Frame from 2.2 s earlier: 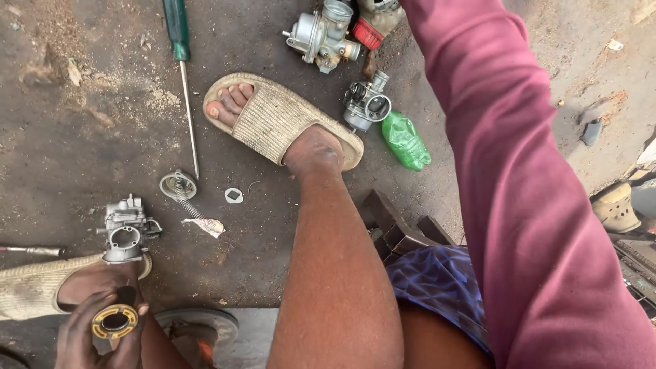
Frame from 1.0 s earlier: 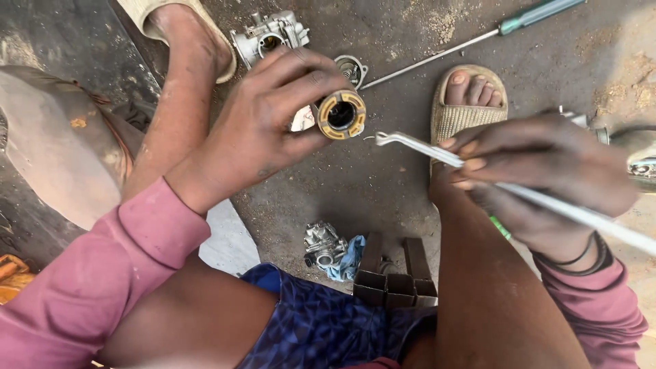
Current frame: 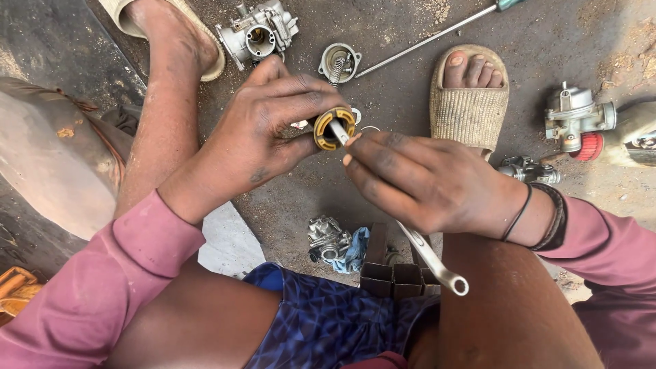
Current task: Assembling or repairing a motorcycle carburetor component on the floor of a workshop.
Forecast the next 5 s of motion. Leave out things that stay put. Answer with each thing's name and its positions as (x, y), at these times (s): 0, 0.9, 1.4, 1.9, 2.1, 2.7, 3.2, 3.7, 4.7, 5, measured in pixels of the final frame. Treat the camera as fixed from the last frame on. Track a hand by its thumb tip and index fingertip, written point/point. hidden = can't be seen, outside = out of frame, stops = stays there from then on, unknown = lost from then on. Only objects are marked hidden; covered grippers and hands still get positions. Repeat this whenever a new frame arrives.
black carburetor slide with yellow ring: (334, 128) (319, 106) (306, 105) (285, 84) (287, 85) (291, 97) (283, 90) (279, 88) (245, 100) (250, 107)
silver offset ring wrench: (402, 220) (457, 185) (560, 92) (569, 29) (572, 1) stops
long green-handled screwdriver: (451, 30) (451, 30) (451, 30) (451, 30) (451, 30) (451, 27) (466, 54) (448, 68) hidden hidden
left hand: (326, 151)/(347, 110) (325, 113)/(314, 94) (315, 115)/(303, 92) (310, 98)/(284, 71) (312, 94)/(286, 73) (295, 105)/(286, 83) (290, 101)/(278, 78) (298, 106)/(279, 78) (299, 88)/(255, 89) (299, 91)/(257, 94)
right hand: (376, 176)/(354, 161) (388, 148)/(402, 137) (536, 54)/(526, 53) (529, 14)/(527, 11) (443, 57)/(451, 38) (461, 74)/(451, 42) (442, 71)/(417, 48) (429, 76)/(417, 52) (474, 113)/(434, 77) (476, 127)/(427, 86)

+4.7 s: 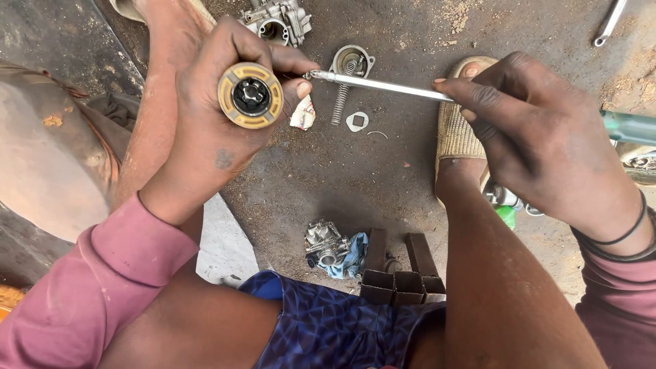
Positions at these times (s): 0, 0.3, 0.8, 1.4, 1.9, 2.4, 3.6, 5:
black carburetor slide with yellow ring: (250, 95) (254, 103) (276, 127) (264, 112) (266, 123) (274, 123) (264, 119) (238, 101)
left hand: (307, 87)/(262, 84) (307, 89)/(263, 90) (301, 118)/(280, 101) (306, 97)/(265, 96) (306, 114)/(272, 103) (313, 118)/(279, 103) (319, 124)/(319, 89) (310, 115)/(306, 91)
right hand: (481, 124)/(445, 86) (480, 138)/(437, 94) (467, 163)/(421, 109) (493, 180)/(458, 126) (489, 204)/(444, 144) (464, 193)/(418, 130) (487, 165)/(459, 119) (474, 167)/(457, 111)

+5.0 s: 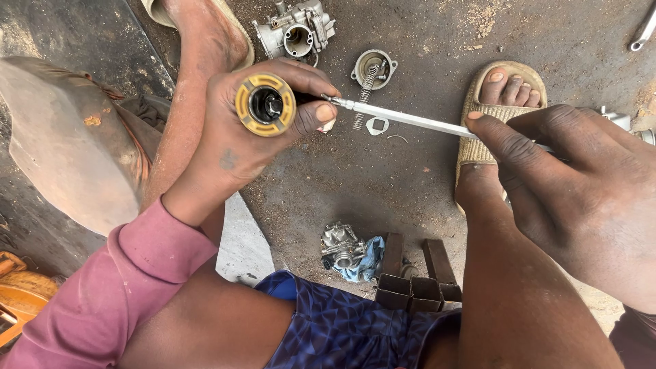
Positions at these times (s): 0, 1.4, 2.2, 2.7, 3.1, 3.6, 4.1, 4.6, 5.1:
black carburetor slide with yellow ring: (265, 105) (287, 122) (246, 83) (252, 92) (239, 79) (235, 76) (238, 83) (268, 107) (286, 125)
long green-handled screwdriver: (502, 139) (483, 142) (492, 143) (489, 142) (487, 142) (482, 150) (486, 156) (500, 151) (502, 162)
left hand: (334, 120)/(331, 96) (346, 138)/(353, 99) (321, 106)/(318, 57) (328, 113)/(320, 64) (311, 93)/(314, 73) (302, 85)/(307, 64) (312, 91)/(310, 83) (335, 117)/(331, 103) (334, 118)/(335, 80)
right hand: (498, 177)/(484, 120) (473, 163)/(450, 118) (480, 162)/(457, 121) (475, 162)/(451, 121) (477, 161)/(453, 119) (464, 164)/(449, 123) (460, 169)/(449, 126) (477, 163)/(460, 129) (486, 176)/(477, 143)

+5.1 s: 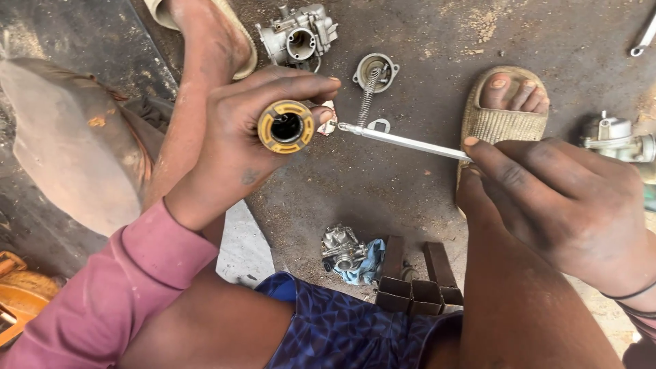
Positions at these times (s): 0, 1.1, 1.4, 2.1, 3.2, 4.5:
black carburetor slide with yellow ring: (285, 127) (292, 128) (297, 131) (302, 131) (298, 141) (296, 122)
long green-handled screwdriver: (502, 164) (477, 156) (467, 154) (473, 162) (489, 164) (494, 142)
left hand: (333, 120)/(333, 83) (338, 127)/(338, 95) (337, 131)/(340, 98) (331, 138)/(343, 96) (337, 144)/(345, 115) (334, 132)/(325, 100)
right hand: (487, 177)/(477, 144) (494, 193)/(441, 136) (465, 173)/(427, 133) (464, 185)/(423, 134) (447, 185)/(416, 133) (501, 176)/(475, 128)

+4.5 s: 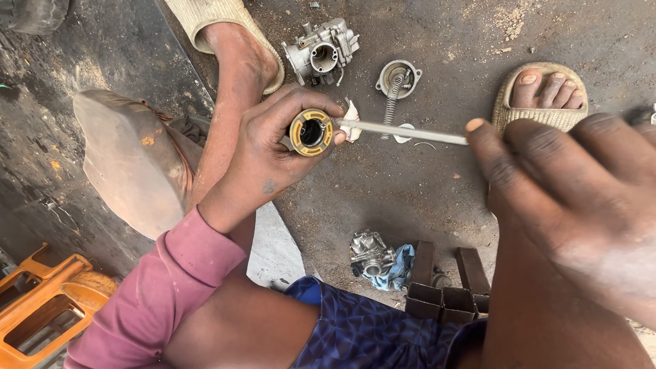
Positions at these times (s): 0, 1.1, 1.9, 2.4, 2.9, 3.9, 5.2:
black carburetor slide with yellow ring: (311, 132) (308, 141) (302, 135) (303, 136) (302, 137) (296, 130) (272, 102)
long green-handled screwdriver: (502, 146) (479, 185) (473, 185) (484, 168) (486, 174) (460, 159) (486, 127)
left hand: (346, 140)/(337, 111) (336, 151)/(336, 120) (338, 140)/(329, 114) (336, 143)/(330, 117) (334, 144)/(328, 116) (335, 141)/(325, 114) (302, 138)/(289, 78)
right hand: (511, 179)/(481, 132) (434, 181)/(398, 148) (423, 183)/(411, 150) (418, 178)/(417, 144) (419, 180)/(419, 154) (417, 174)/(408, 135) (506, 149)/(468, 114)

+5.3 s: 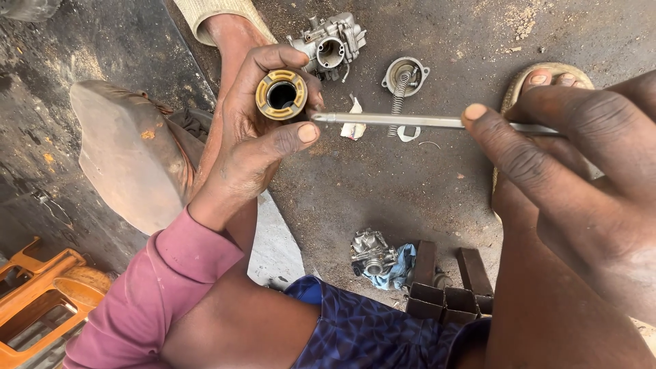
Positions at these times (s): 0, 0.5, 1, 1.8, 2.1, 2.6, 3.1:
black carburetor slide with yellow ring: (281, 94) (289, 103) (285, 100) (343, 68) (397, 62) (399, 72) (377, 38)
long green-handled screwdriver: (523, 128) (493, 124) (485, 121) (561, 112) outside (648, 78) (616, 46)
left hand: (319, 134)/(301, 69) (337, 141)/(325, 47) (334, 128)/(320, 75) (390, 99)/(378, 54) (413, 83)/(410, 59) (411, 89)/(409, 68) (406, 61)/(389, 34)
right hand: (514, 157)/(481, 116) (525, 167)/(464, 111) (510, 172)/(454, 106) (549, 149)/(512, 92) (613, 154)/(594, 109) (597, 72)/(586, 44) (425, 82)/(424, 72)

